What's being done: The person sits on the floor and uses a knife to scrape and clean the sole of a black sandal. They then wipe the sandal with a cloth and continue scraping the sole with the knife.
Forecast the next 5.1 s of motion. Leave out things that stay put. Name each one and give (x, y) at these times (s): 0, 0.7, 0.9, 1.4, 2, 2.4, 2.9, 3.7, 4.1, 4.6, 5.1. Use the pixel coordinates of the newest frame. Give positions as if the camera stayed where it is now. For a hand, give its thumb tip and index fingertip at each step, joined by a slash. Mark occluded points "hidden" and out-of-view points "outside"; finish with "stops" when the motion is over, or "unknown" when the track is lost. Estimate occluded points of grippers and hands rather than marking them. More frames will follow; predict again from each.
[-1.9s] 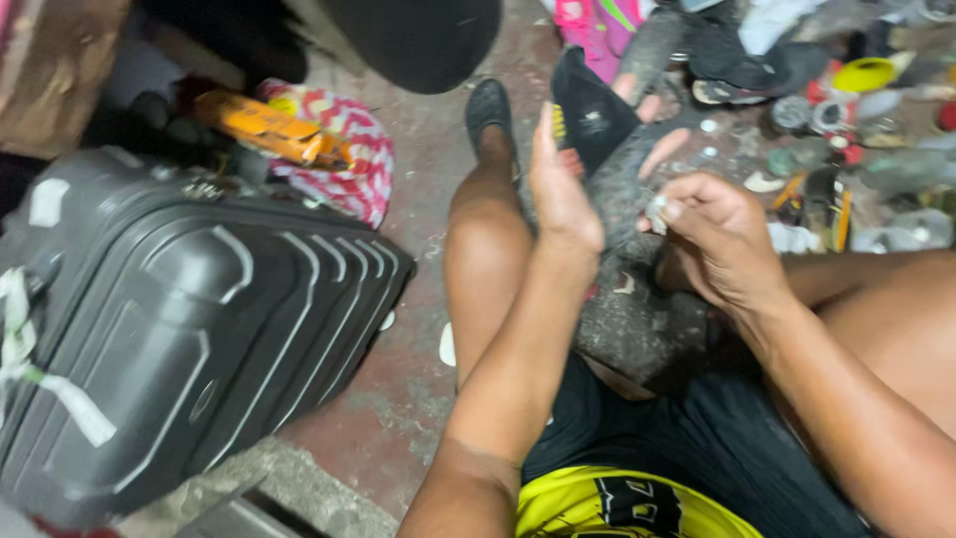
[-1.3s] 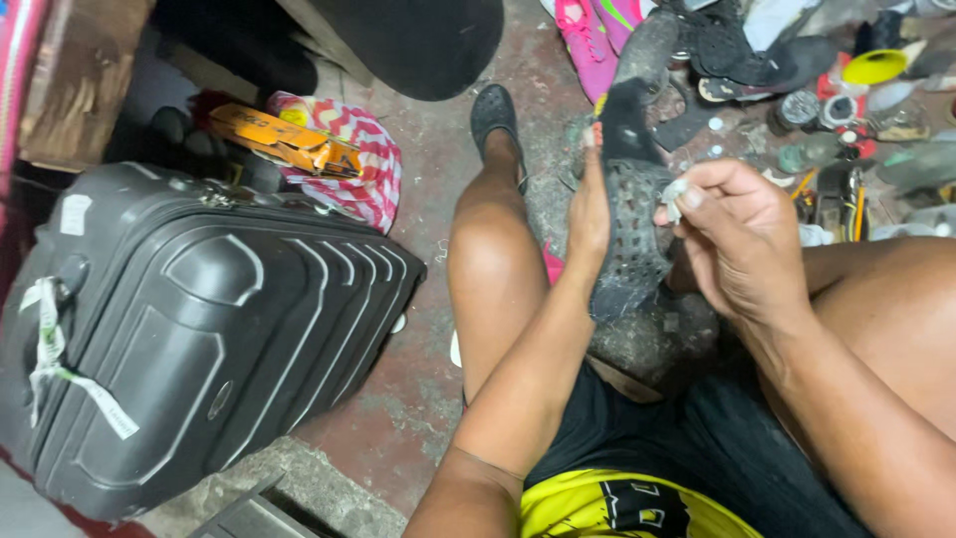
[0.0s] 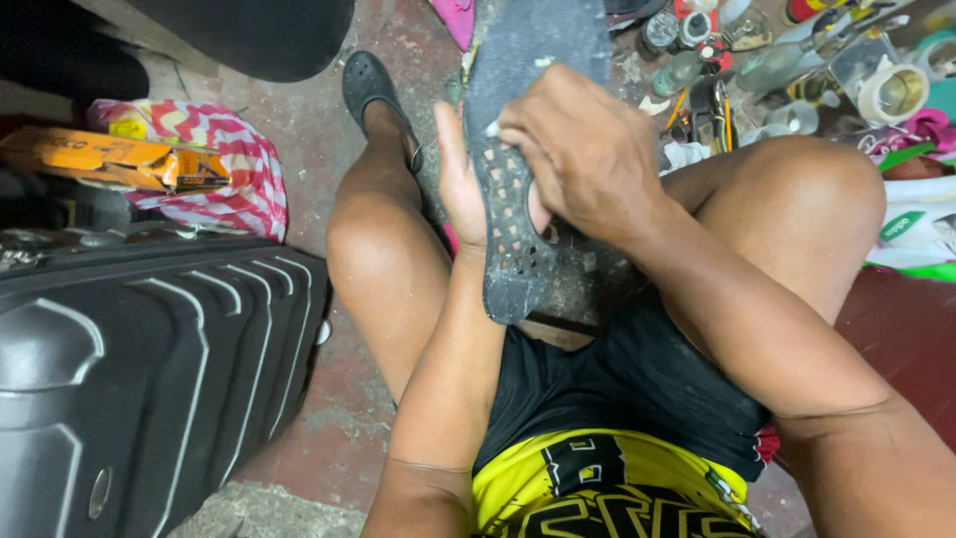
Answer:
black perforated sandal sole: (511, 161) (447, 146) (451, 125) (495, 105) (492, 103) (497, 103) (470, 99) (491, 98) (506, 99) (611, 109) (802, 118)
small white cloth wad: (493, 130) (483, 232) (482, 228) (501, 144) (498, 225) (510, 158) (556, 163) (548, 170) (561, 177) (933, 114) (767, 252)
left hand: (436, 103)/(520, 97) (365, 96)/(426, 50) (363, 72)/(423, 27) (451, 105)/(513, 47) (423, 95)/(500, 25) (453, 107)/(501, 31) (470, 150)/(459, 19) (511, 147)/(445, 20) (522, 137)/(468, 20) (609, 97)/(590, 28) (831, 124)/(784, 60)
right hand: (509, 147)/(508, 136) (500, 241)/(496, 233) (500, 222)/(495, 217) (519, 153)/(520, 152) (523, 212)/(515, 206) (523, 172)/(523, 160) (559, 158)/(549, 150) (541, 168)/(526, 158) (553, 177)/(534, 168) (953, 126)/outside (771, 228)/(762, 228)

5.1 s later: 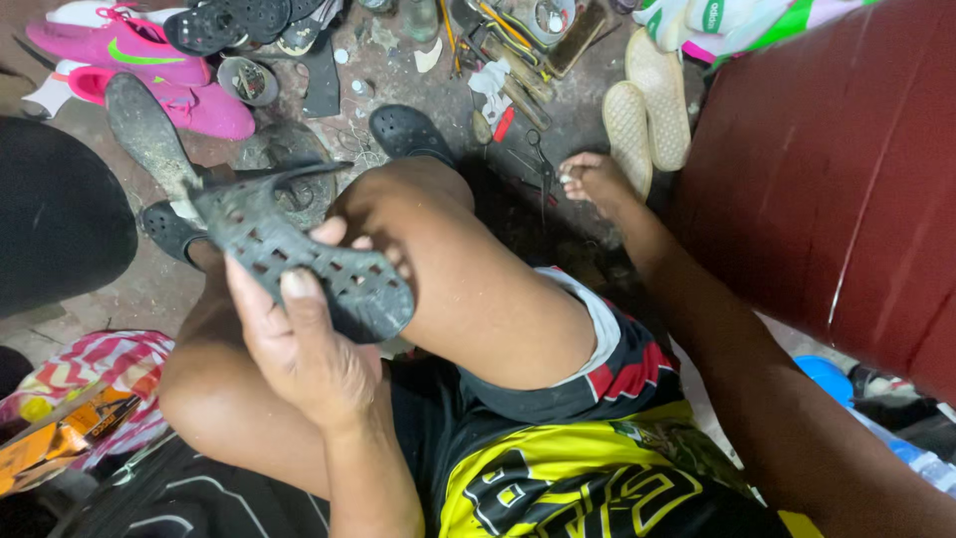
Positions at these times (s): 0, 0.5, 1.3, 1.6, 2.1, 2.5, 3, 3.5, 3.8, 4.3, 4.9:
black perforated sandal sole: (291, 257) (337, 272) (330, 261) (320, 275) (290, 327) (281, 357) (300, 320) (260, 365) (287, 324) (286, 333) (292, 339)
metal scissors used as a scraping knife: (544, 179) (544, 179) (534, 155) (534, 123) (443, 298) (444, 343) (460, 324) (452, 292) (443, 289) (450, 301) (461, 319)
left hand: (293, 270)/(241, 211) (388, 306)/(348, 291) (289, 245)/(272, 253) (284, 250)/(253, 256) (247, 296)/(227, 273) (228, 324)/(203, 292) (293, 318)/(277, 305) (274, 373)/(243, 352) (292, 323)/(269, 289) (289, 327)/(266, 325) (291, 332)/(266, 338)
right hand: (554, 157)/(549, 160) (532, 143)/(550, 125) (510, 135)/(512, 124) (502, 146)/(506, 141) (373, 338)/(392, 329) (388, 380)/(405, 372) (374, 370)/(400, 357) (363, 350)/(398, 325) (346, 353)/(398, 322) (342, 360)/(388, 329) (354, 380)/(400, 358)

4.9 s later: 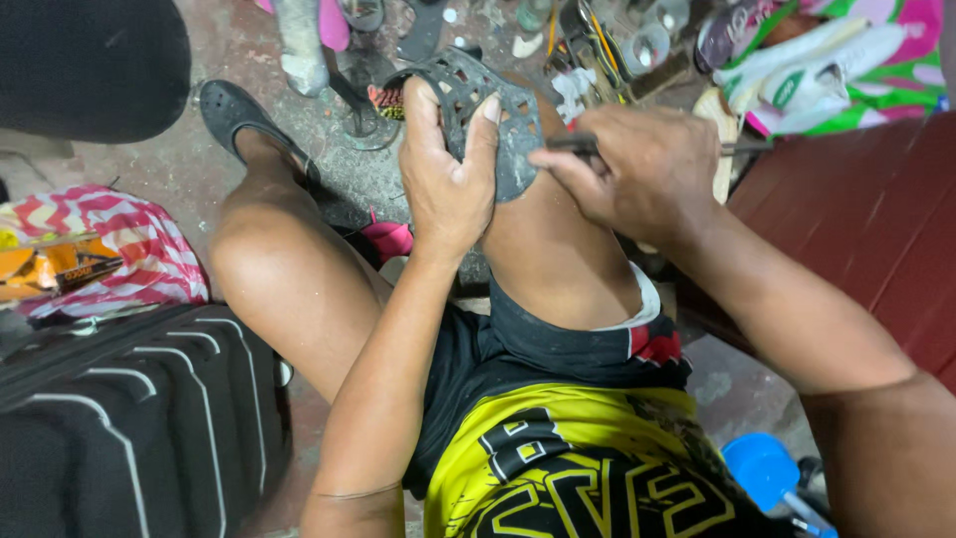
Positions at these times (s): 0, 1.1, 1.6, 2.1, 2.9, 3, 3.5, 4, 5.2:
black perforated sandal sole: (485, 112) (474, 112) (482, 116) (487, 114) (477, 82) (479, 79) (478, 91) (462, 91) (480, 126)
metal scissors used as a scraping knife: (642, 146) (623, 145) (641, 137) (646, 143) (646, 127) (648, 135) (647, 131) (638, 146) (619, 111)
left hand: (490, 103)/(461, 103) (477, 110)/(459, 103) (487, 113)/(462, 103) (492, 115)/(472, 105) (510, 91)/(456, 63) (508, 90)/(459, 56) (500, 93)/(454, 66) (487, 98)/(447, 84) (450, 116)/(458, 106)
right hand: (529, 169)/(580, 162) (520, 175)/(565, 158) (528, 165)/(583, 148) (532, 172)/(579, 149) (534, 153)/(590, 139) (527, 157)/(586, 138) (532, 165)/(582, 141) (529, 163)/(577, 154) (539, 153)/(579, 123)

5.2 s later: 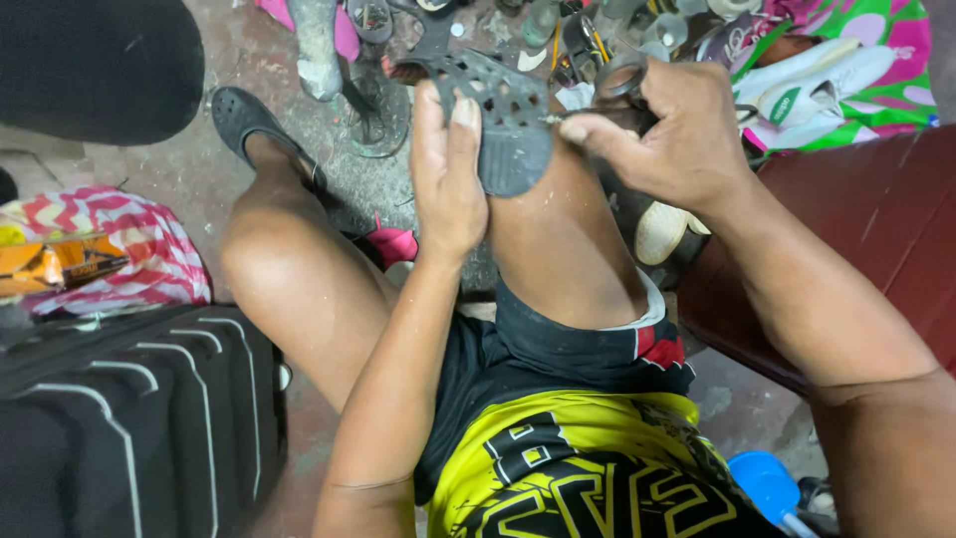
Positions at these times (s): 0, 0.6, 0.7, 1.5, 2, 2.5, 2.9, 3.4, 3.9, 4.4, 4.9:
black perforated sandal sole: (500, 112) (516, 132) (519, 134) (517, 141) (524, 145) (522, 149) (525, 153) (524, 147) (525, 152) (514, 151) (512, 158)
metal scissors used as a scraping knife: (635, 99) (621, 111) (643, 106) (639, 166) (645, 145) (636, 152) (643, 165) (653, 158) (659, 159) (644, 152) (634, 160)
left hand: (472, 101)/(479, 92) (479, 88)/(463, 126) (485, 88)/(468, 123) (480, 99)/(471, 125) (489, 109)/(476, 130) (491, 110)/(472, 133) (488, 115)/(474, 134) (488, 112)/(474, 138) (487, 116)/(477, 138) (479, 116)/(466, 136) (479, 125)/(466, 148)
right hand: (557, 139)/(596, 111) (557, 147)/(588, 104) (549, 141)/(597, 115) (544, 187)/(592, 173) (540, 164)/(588, 152) (535, 175)/(578, 156) (537, 177)/(584, 166) (554, 187)/(597, 172) (561, 176)/(604, 169) (544, 175)/(586, 169) (535, 178)/(578, 166)

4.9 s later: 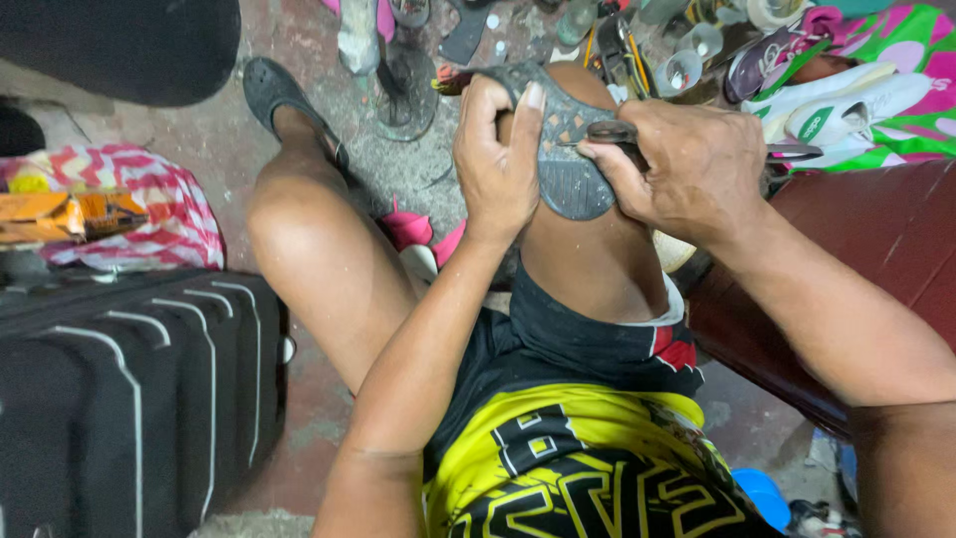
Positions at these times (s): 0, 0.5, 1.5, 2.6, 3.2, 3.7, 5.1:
black perforated sandal sole: (565, 131) (571, 128) (573, 131) (570, 149) (558, 151) stops
metal scissors used as a scraping knife: (690, 142) (699, 134) (699, 114) (708, 84) (692, 92) (685, 114) (686, 149)
left hand: (536, 94)/(519, 117) (540, 91)/(523, 112) (545, 83)/(531, 103) (598, 84)/(594, 76) (589, 89)/(582, 88) (590, 94)/(581, 90) (593, 102)/(581, 91)
right hand: (586, 154)/(630, 145) (589, 144)/(635, 135) (585, 135)/(617, 126) (590, 137)/(632, 97) (578, 136)/(617, 109) (574, 143)/(614, 119) (573, 184)/(609, 156)

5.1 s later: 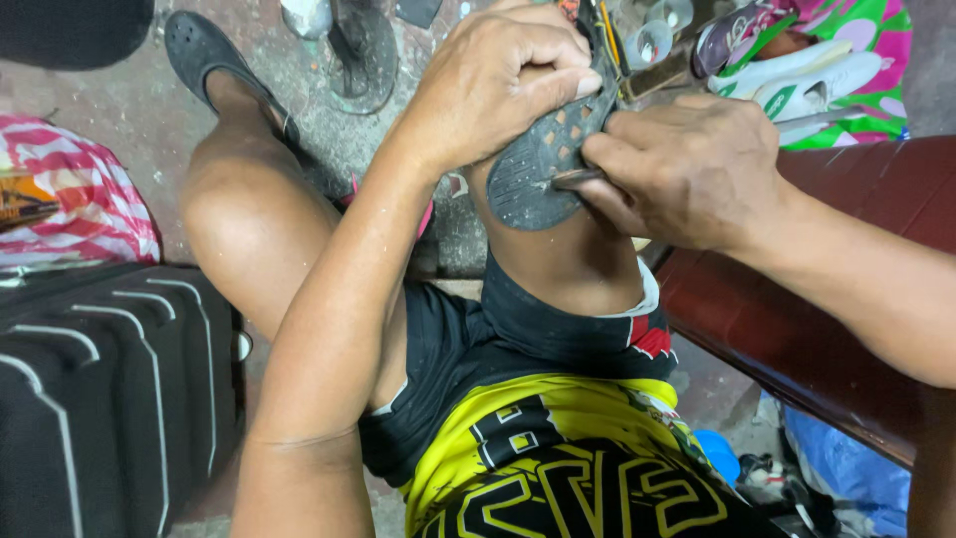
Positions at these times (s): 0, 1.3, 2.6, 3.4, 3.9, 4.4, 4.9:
black perforated sandal sole: (553, 149) (556, 150) (545, 134) (563, 144) (549, 143) (539, 121) (545, 114)
metal scissors used as a scraping knife: (695, 146) (698, 165) (702, 104) (708, 139) (675, 188) (700, 135) (710, 95)
left hand: (591, 88)/(576, 75) (587, 83)/(576, 74) (554, 60)/(542, 66) (564, 70)/(548, 72) (561, 73)/(541, 72) (550, 61)/(535, 28) (556, 53)/(562, 18)
right hand: (568, 182)/(609, 152) (582, 203)/(631, 174) (571, 137)/(629, 113) (600, 151)/(646, 144) (573, 202)/(622, 186) (585, 159)/(633, 140) (588, 127)/(639, 103)

